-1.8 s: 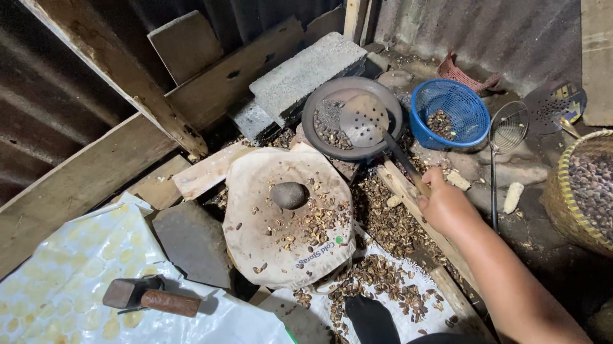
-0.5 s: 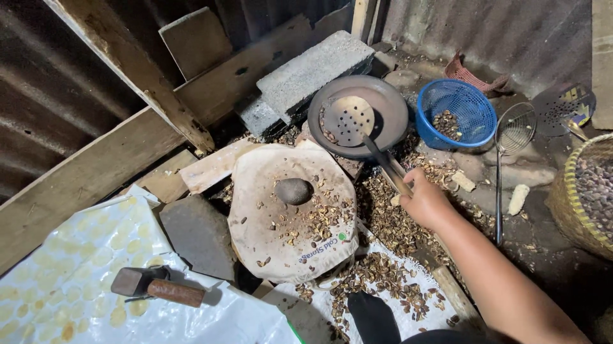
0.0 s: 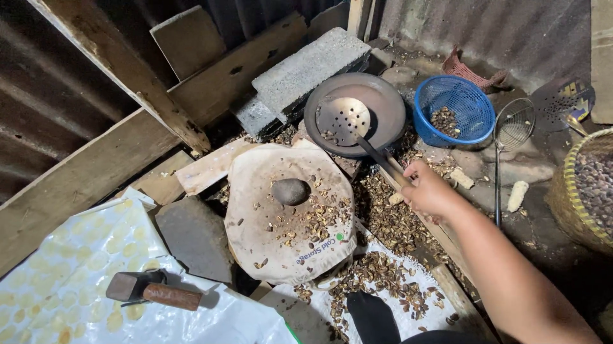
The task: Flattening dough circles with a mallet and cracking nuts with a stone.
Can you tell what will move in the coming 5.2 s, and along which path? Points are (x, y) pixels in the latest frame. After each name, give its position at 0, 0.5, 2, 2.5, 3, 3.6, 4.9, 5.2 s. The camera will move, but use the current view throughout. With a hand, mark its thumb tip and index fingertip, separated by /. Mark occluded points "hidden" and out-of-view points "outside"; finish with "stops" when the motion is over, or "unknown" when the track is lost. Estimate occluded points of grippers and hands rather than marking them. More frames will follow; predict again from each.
perforated spatula with wooden handle: (362, 141) (365, 144) (347, 142) stops
round grey stone: (290, 191) (290, 191) (286, 195) (304, 215) (294, 214) (288, 224) (283, 213) (279, 218)
right hand: (407, 189)/(408, 176) (413, 183)/(410, 172) (305, 197)/(291, 172) (307, 218)/(303, 205) (291, 226)/(292, 204) (293, 234)/(287, 216) (288, 218)/(289, 201) (285, 226)/(282, 207)

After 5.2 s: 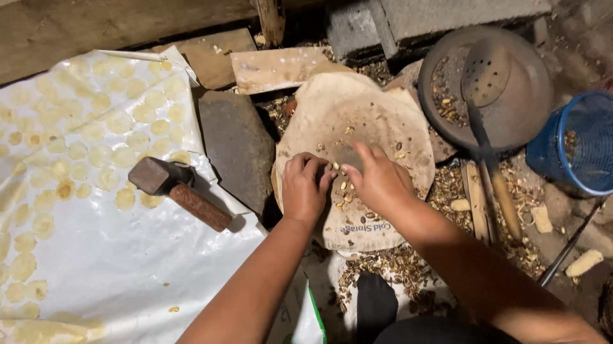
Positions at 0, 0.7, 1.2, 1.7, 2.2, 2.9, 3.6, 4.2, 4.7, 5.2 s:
round grey stone: (352, 161) (340, 159) (336, 152) (353, 117) (353, 112) stops
iron mallet with wooden handle: (175, 189) (175, 189) (175, 189) (175, 189) (175, 189) (175, 189) (175, 189) (175, 189) (175, 189) (122, 163)
handful of pale shelled kernels: hidden hidden hidden (344, 177) (344, 177) (344, 177) (318, 185) (333, 201) outside (100, 208)
left hand: (335, 175)/(326, 165) (329, 174)/(321, 168) (340, 186)/(304, 150) (338, 192)/(300, 152) (337, 194)/(301, 153) (319, 167)/(318, 163) (326, 183)/(328, 183) (335, 183)/(345, 187) outside/(14, 202) (117, 200)/(118, 195)
right hand: (348, 169)/(352, 146) (331, 170)/(333, 146) (334, 159)/(336, 136) (356, 141)/(340, 112) (356, 164)/(352, 161) (362, 168)/(363, 161) (358, 195)/(350, 185) (372, 183)/(362, 170) (209, 186)/(215, 172) (140, 173)/(163, 170)

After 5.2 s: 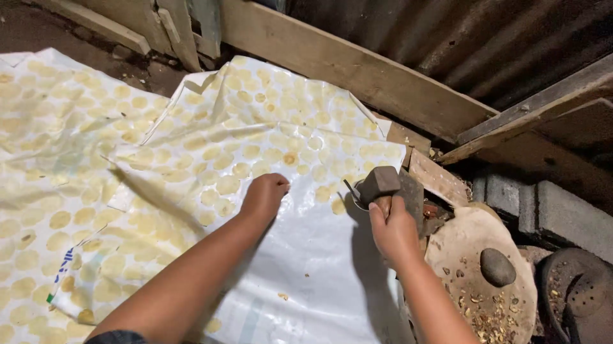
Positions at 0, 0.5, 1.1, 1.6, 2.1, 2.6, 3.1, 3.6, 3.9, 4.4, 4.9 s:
iron mallet with wooden handle: (380, 193) (350, 167) (321, 178) (312, 183) (316, 180) (311, 171) (295, 169) (293, 164) (324, 115) (296, 152) (306, 126)
handful of pale shelled kernels: (284, 188) hidden hidden hidden (252, 187) hidden hidden hidden hidden hidden hidden
left hand: (289, 190)/(290, 186) (292, 185)/(295, 179) (278, 184)/(285, 176) (262, 167)/(265, 162) (261, 193)/(243, 158) (271, 187)/(275, 183) (259, 188)/(258, 170) (258, 193)/(264, 186) (294, 179)/(287, 149) (248, 188)/(251, 182) (269, 189)/(267, 185)
right hand: (379, 206)/(386, 214) (336, 175)/(350, 178) (317, 193)/(331, 199) (311, 198)/(326, 197) (317, 196)/(327, 201) (310, 187)/(326, 192) (300, 186)/(318, 179) (293, 181)/(312, 186) (332, 143)/(337, 140) (298, 173)/(317, 176) (319, 152)/(317, 157)

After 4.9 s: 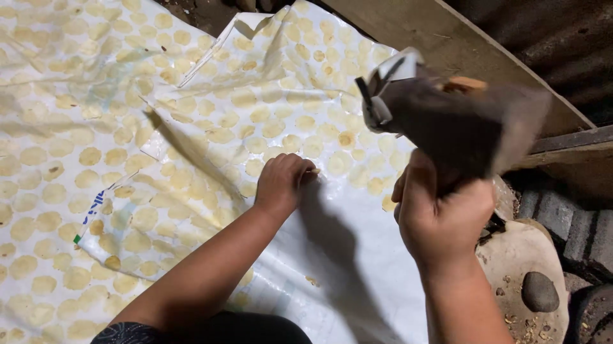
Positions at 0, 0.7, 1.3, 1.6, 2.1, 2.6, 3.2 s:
iron mallet with wooden handle: (450, 129) (323, 177) (348, 179) (481, 264) (417, 242) (434, 234) (434, 234)
white plastic sheet with yellow discs: (304, 212) (304, 212) (304, 212) (304, 212) (311, 201) (294, 197) (324, 175)
left hand: (312, 173)/(311, 168) (244, 152)/(242, 138) (254, 153)/(249, 140) (304, 174)/(299, 134) (229, 87)/(218, 79) (155, 102)/(129, 115) outside
right hand: (422, 155)/(413, 159) (327, 193)/(345, 185) (334, 194)/(343, 198) (461, 265)/(449, 265) (392, 259)/(404, 238) (468, 157)/(457, 166) (510, 181)/(513, 179)

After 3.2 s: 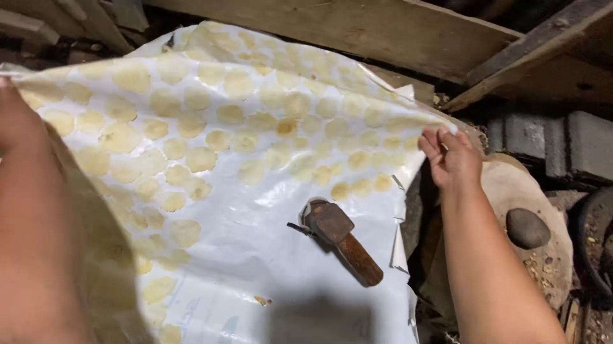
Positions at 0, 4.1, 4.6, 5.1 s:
perforated spatula with wooden handle: hidden (544, 261) (525, 253) (525, 253)
white plastic sheet with yellow discs: (239, 205) (360, 152) stops
right hand: (445, 133)/(449, 130) (571, 340)/(570, 325) outside outside

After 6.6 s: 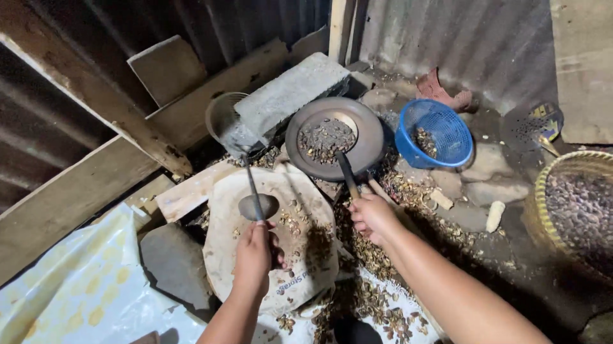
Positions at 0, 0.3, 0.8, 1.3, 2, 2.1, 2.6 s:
perforated spatula with wooden handle: (341, 158) (360, 145) (347, 137) (378, 142) (341, 156) stops
long-handled wire strainer: (244, 156) (277, 150) (309, 154) (298, 134) (296, 122) stops
scoop of roasted brown nuts: (325, 141) (343, 122) (319, 135) (309, 120) (308, 107) (310, 105) (306, 111)
left hand: (261, 221)/(274, 224) (286, 207)/(297, 217) (303, 203)/(315, 210) (286, 189)/(301, 199) (279, 174)/(291, 185) (278, 174)/(291, 185) (273, 177)/(286, 188)
right hand: (356, 201)/(354, 196) (377, 199)/(378, 191) (372, 209)/(373, 184) (412, 181)/(411, 176) (386, 174)/(382, 175) (384, 174)/(381, 173) (380, 177)/(379, 172)

